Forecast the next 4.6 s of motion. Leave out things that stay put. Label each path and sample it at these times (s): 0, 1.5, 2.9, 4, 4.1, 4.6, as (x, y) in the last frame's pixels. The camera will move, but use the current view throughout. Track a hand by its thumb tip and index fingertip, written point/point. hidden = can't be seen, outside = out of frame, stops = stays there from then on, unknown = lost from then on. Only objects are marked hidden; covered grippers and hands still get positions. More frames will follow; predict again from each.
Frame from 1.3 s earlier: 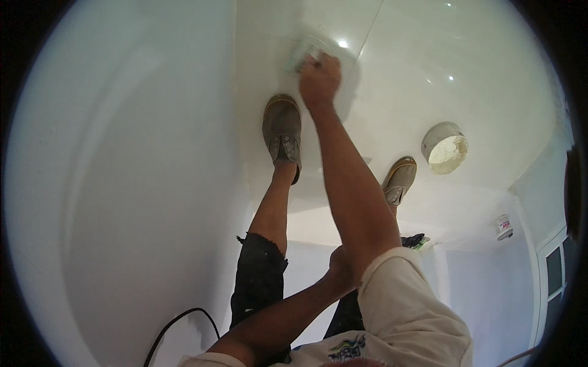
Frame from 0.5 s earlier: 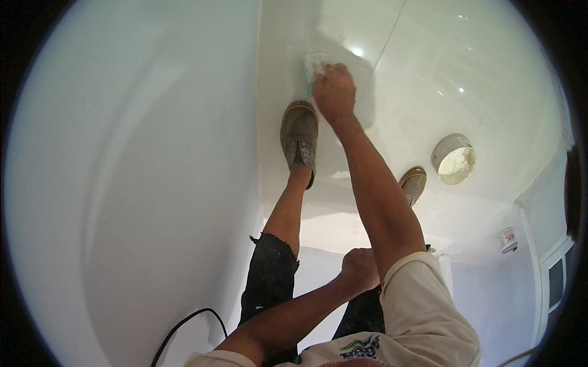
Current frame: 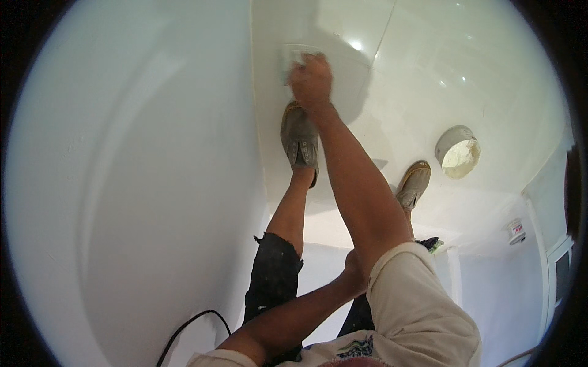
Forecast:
green rubber grout float: (296, 61) (349, 73) (294, 38) (258, 51) (259, 52) (371, 29)
left hand: (387, 264)/(388, 247) (387, 263)/(391, 254) (387, 268)/(380, 262) (374, 248)/(383, 248) (374, 251)/(383, 250) (380, 272)/(374, 266)
right hand: (297, 68)/(303, 64) (337, 74)/(342, 71) (279, 56)/(278, 54) (263, 54)/(269, 47) (260, 55)/(265, 48) (377, 35)/(381, 28)

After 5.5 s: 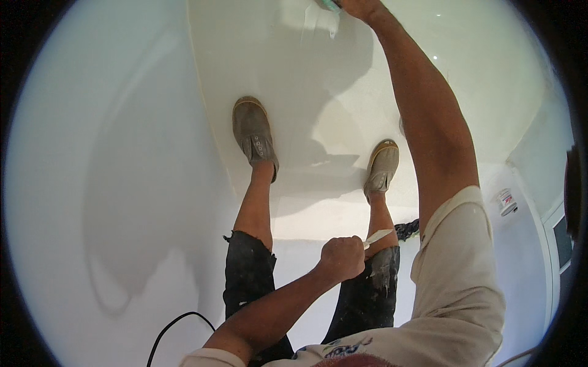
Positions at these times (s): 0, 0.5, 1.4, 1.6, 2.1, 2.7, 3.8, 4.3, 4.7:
green rubber grout float: (329, 4) (329, 8) (330, 20) outside outside outside (311, 93) outside (307, 111)
metal putty knife: (376, 237) (377, 236) (379, 236) (377, 234) (377, 233) (377, 234) (372, 229) (365, 229) (344, 221)
left hand: (356, 256)/(350, 251) (358, 255)/(351, 252) (360, 256)/(352, 252) (359, 253)/(352, 249) (360, 251)/(350, 249) (361, 252)/(351, 250) (355, 249)/(346, 243) (345, 248)/(339, 247) (336, 235)/(321, 230)
right hand: outside (346, 1)/outside (335, 20)/(338, 15) outside outside outside (306, 94)/(305, 86) outside (313, 102)/(311, 95)

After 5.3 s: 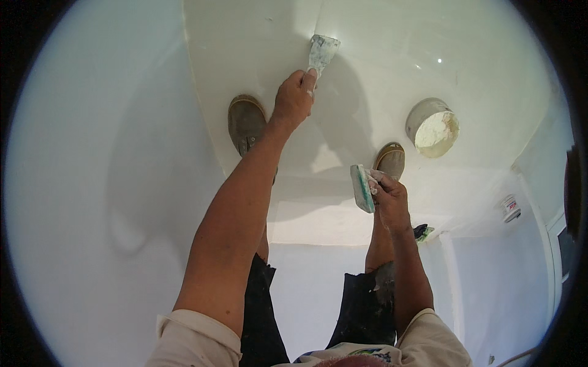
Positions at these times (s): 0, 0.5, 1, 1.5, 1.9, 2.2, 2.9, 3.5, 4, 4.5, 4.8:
green rubber grout float: (364, 188) (368, 195) (374, 187) (376, 183) (372, 63) outside (362, 85) outside outside (375, 54) outside
metal putty knife: (319, 60) (322, 62) (331, 37) outside (307, 42) (301, 122) (275, 97) (407, 7) (373, 33) (369, 51) (368, 56)
left hand: (314, 72)/(314, 89) (317, 73)/(319, 92) (328, 47)/(331, 64) (337, 3)/(341, 19) (311, 53)/(327, 69) (295, 141)/(320, 154) (279, 129)/(303, 131) (411, 24)/(454, 67) (379, 43)/(407, 77) (377, 69)/(403, 97) (374, 71)/(400, 96)
right hand: (370, 185)/(366, 174) (376, 189)/(371, 180) (381, 182)/(376, 173) (381, 180)/(377, 172) (387, 63)/(381, 56) outside (375, 82)/(357, 76) outside outside (375, 42)/(369, 41) outside

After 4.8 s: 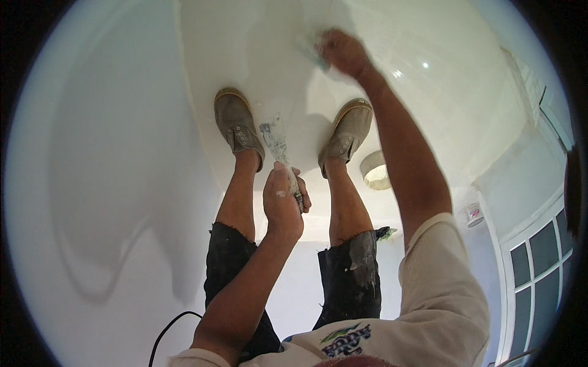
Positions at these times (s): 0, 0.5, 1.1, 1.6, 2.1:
green rubber grout float: (314, 50) outside outside (370, 161) (358, 170)
left hand: (277, 164)/(296, 173) (278, 170)/(296, 180) (277, 170)/(296, 178) (285, 165)/(298, 173) (277, 159)/(284, 169)
right hand: (319, 46)/(321, 36) outside outside (376, 162)/(370, 155) (359, 175)/(360, 173)

